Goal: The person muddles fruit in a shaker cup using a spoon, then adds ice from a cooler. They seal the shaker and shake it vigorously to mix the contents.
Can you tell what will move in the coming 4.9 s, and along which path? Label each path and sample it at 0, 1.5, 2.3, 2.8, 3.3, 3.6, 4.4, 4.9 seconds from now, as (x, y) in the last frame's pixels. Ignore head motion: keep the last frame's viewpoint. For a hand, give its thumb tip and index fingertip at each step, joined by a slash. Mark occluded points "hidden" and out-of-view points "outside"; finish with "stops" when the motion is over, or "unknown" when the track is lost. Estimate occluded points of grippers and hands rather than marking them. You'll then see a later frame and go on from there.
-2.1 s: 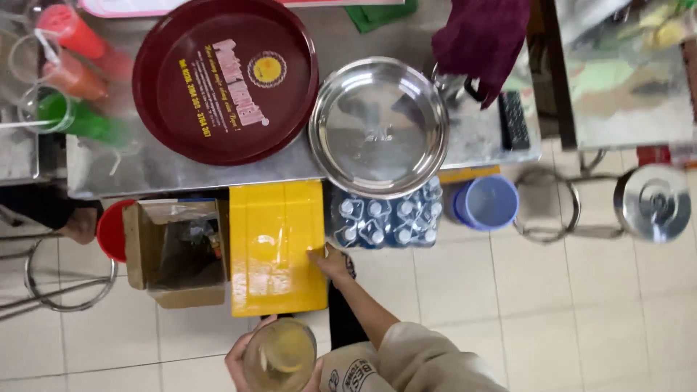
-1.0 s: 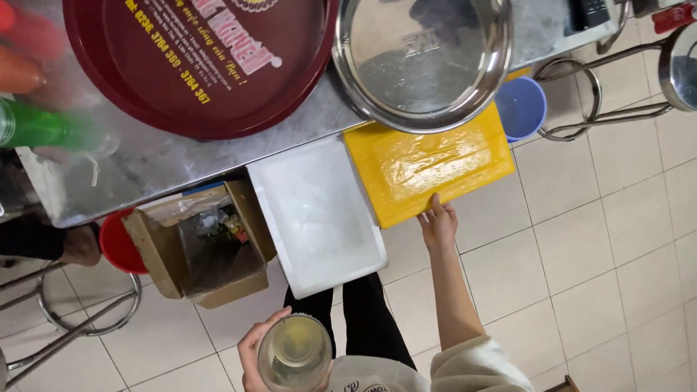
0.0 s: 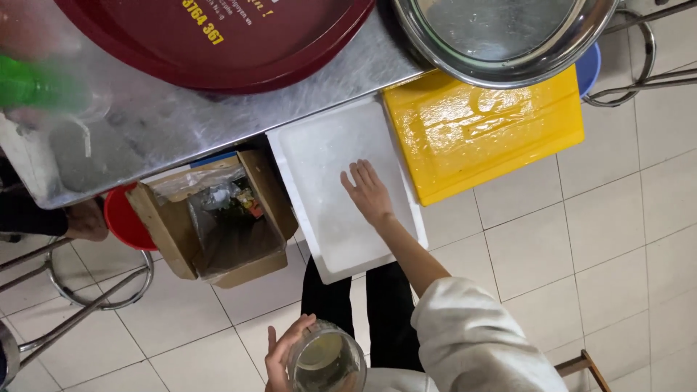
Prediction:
clear shaker cup: (326, 362) (319, 363) (321, 364) (327, 363) (329, 359) (339, 357) stops
left hand: (306, 357)/(306, 336) (290, 362)/(301, 344) (295, 356)/(304, 332) (316, 361)/(314, 338) (309, 363)/(311, 336) (325, 366)/(322, 335) (313, 346)/(322, 330) (361, 362)/(318, 332)
right hand: (363, 195)/(345, 177) (366, 148)/(365, 132) (351, 136)/(349, 121) (361, 142)/(358, 127) (364, 157)/(362, 142) (356, 202)/(363, 175) (348, 203)/(351, 203) (358, 200)/(356, 206)

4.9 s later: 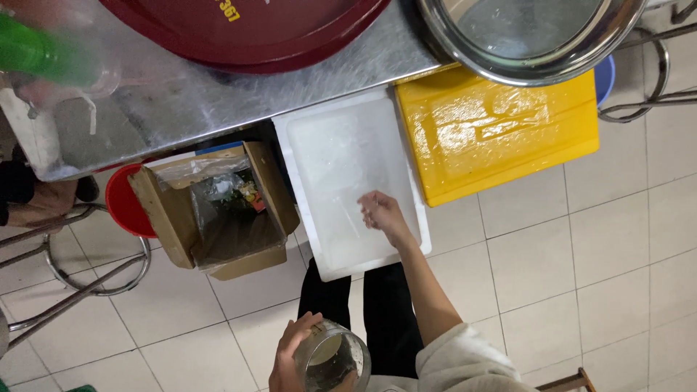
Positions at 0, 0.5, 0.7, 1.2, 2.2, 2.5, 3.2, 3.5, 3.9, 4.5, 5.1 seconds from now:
yellow cooler lid: (498, 131) (498, 131) (498, 131) (498, 131) (498, 131) (498, 131) (498, 131) (498, 131) (498, 131) (498, 131) (404, 179)
clear shaker cup: (332, 357) (327, 360) (323, 357) (328, 353) (323, 355) (322, 354) (324, 264) (343, 267) (340, 270) (293, 295) (283, 320)
clear plastic scoop cup: hidden hidden hidden hidden (343, 227) (343, 227) (399, 305) (403, 333) (407, 336) hidden hidden
left hand: (358, 363)/(315, 330) (353, 370)/(318, 320) (349, 365)/(310, 316) (354, 362)/(304, 317) (344, 360)/(302, 317) (347, 364)/(304, 315) (339, 269)/(315, 236) (364, 279)/(345, 242) (356, 280)/(326, 238) (323, 312)/(272, 264) (313, 340)/(261, 281)
right hand: (362, 199)/(359, 205) (314, 193)/(321, 194) (333, 195)/(332, 195) (363, 206)/(385, 164) (365, 210)/(338, 205) (362, 218)/(327, 214) (391, 329)/(388, 256) (379, 336)/(382, 281) (393, 332)/(384, 283) (454, 208)/(449, 221) (425, 256)/(419, 250)

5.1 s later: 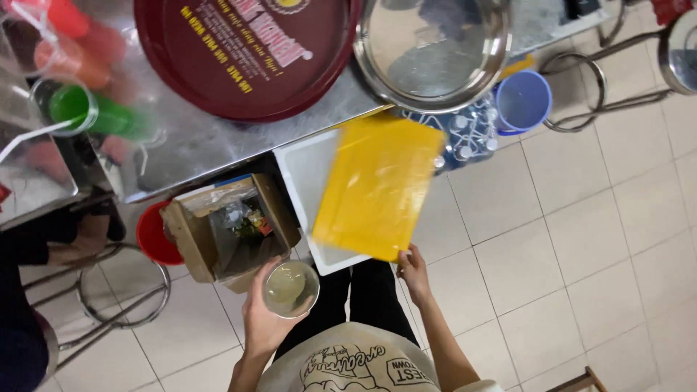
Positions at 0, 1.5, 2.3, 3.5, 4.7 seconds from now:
yellow cooler lid: (377, 188) (348, 186) (348, 186) hidden hidden
clear shaker cup: (290, 289) (402, 289) outside outside outside
left hand: (312, 304)/(273, 260) (417, 304)/(396, 262) outside outside outside
right hand: (401, 249)/(398, 246) (447, 250)/(456, 253) (631, 292)/(621, 297) outside outside

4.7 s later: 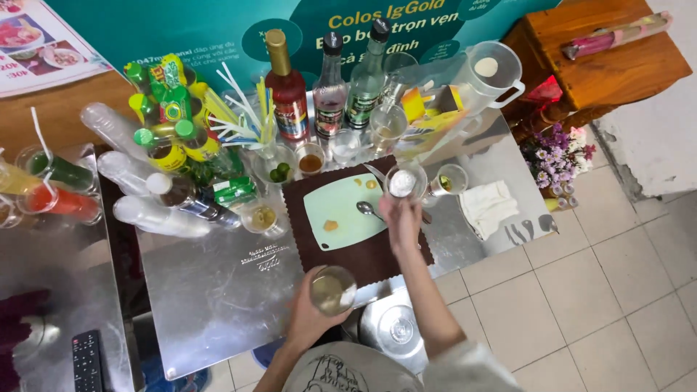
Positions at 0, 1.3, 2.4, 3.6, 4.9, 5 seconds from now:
clear shaker cup: (331, 291) (365, 272) (361, 262) stops
clear domed shaker lid: (405, 182) (375, 300) (368, 282) (366, 276) (366, 267) (368, 266)
small clear shaker cap: (403, 181) (381, 314) (391, 306) (413, 298) (389, 299) (388, 302)
left hand: (352, 310)/(326, 268) (390, 300)/(362, 245) (382, 291)/(355, 243) (385, 288)/(354, 247) (388, 275)/(355, 245) (388, 277)/(355, 245)
right hand: (399, 197)/(406, 186) (386, 303)/(395, 262) (368, 273)/(385, 244) (392, 264)/(402, 240) (366, 278)/(380, 250) (365, 279)/(379, 252)

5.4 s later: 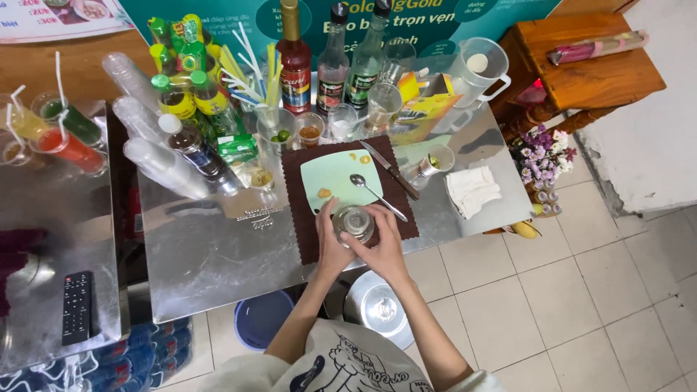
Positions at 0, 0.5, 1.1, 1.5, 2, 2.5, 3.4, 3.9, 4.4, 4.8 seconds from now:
clear shaker cup: (352, 226) (347, 230) (347, 231) (358, 243) (377, 248) (403, 245) (450, 225) (437, 258) (448, 215) (454, 217)
clear domed shaker lid: (354, 224) (347, 227) (347, 224) (360, 239) (392, 294) (436, 339) (490, 340) outside (487, 341) (498, 329)
small clear shaker cap: (356, 221) (359, 227) (361, 234) (363, 239) (396, 317) (433, 367) (470, 338) outside (469, 347) (482, 327)
left hand: (371, 241)/(334, 201) (305, 236)/(304, 243) (327, 231)/(334, 254) (343, 224)/(349, 233) (367, 236)/(374, 234) (410, 231)/(438, 242) (494, 224)/(456, 190) (509, 277)/(433, 198) (469, 209)/(448, 184) (491, 213)/(464, 186)
right hand: (343, 237)/(362, 210) (333, 173)/(347, 163) (326, 176)/(345, 180) (354, 228)/(366, 194) (390, 343)/(411, 255) outside/(464, 279) (473, 389)/(533, 247) outside/(507, 317) outside/(529, 253) outside/(529, 236)

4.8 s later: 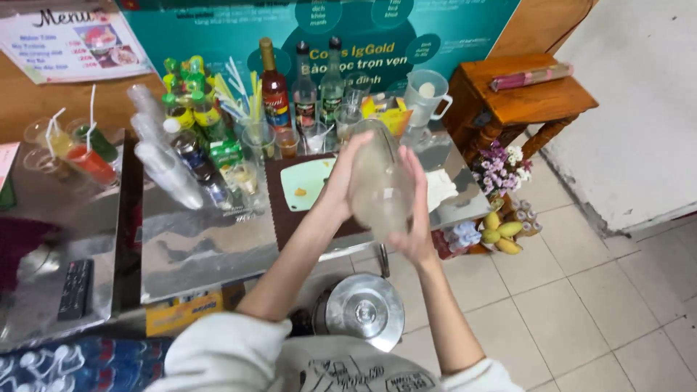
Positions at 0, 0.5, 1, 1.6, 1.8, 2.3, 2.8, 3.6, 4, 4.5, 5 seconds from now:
clear shaker cup: (378, 167) (368, 195) (383, 182) (377, 195) (373, 178) (380, 190) (376, 190) (367, 184) (363, 178) (366, 179) (356, 175)
clear domed shaker lid: (383, 205) (369, 268) (382, 237) (375, 250) (377, 207) (378, 257) (377, 246) (370, 208) (368, 202) (362, 239) (359, 203)
small clear shaker cap: (389, 228) (370, 309) (383, 268) (376, 284) (380, 222) (376, 292) (378, 275) (373, 221) (372, 217) (360, 273) (361, 224)
left hand: (379, 132)/(377, 135) (368, 164)/(373, 167) (371, 152)/(382, 154) (366, 170)/(381, 173) (370, 145)/(367, 156) (376, 162)/(379, 170) (379, 150)/(374, 161) (360, 153)/(370, 166) (355, 144)/(368, 159) (350, 154)/(383, 164) (351, 142)/(368, 155)
right hand: (389, 253)/(411, 150) (386, 256)/(406, 194) (377, 280)/(411, 180) (367, 302)/(404, 198) (379, 242)/(398, 166) (355, 314)/(393, 200) (363, 291)/(392, 194) (376, 239)/(387, 176) (371, 241)/(389, 165) (351, 297)/(390, 184) (347, 246)/(380, 161)

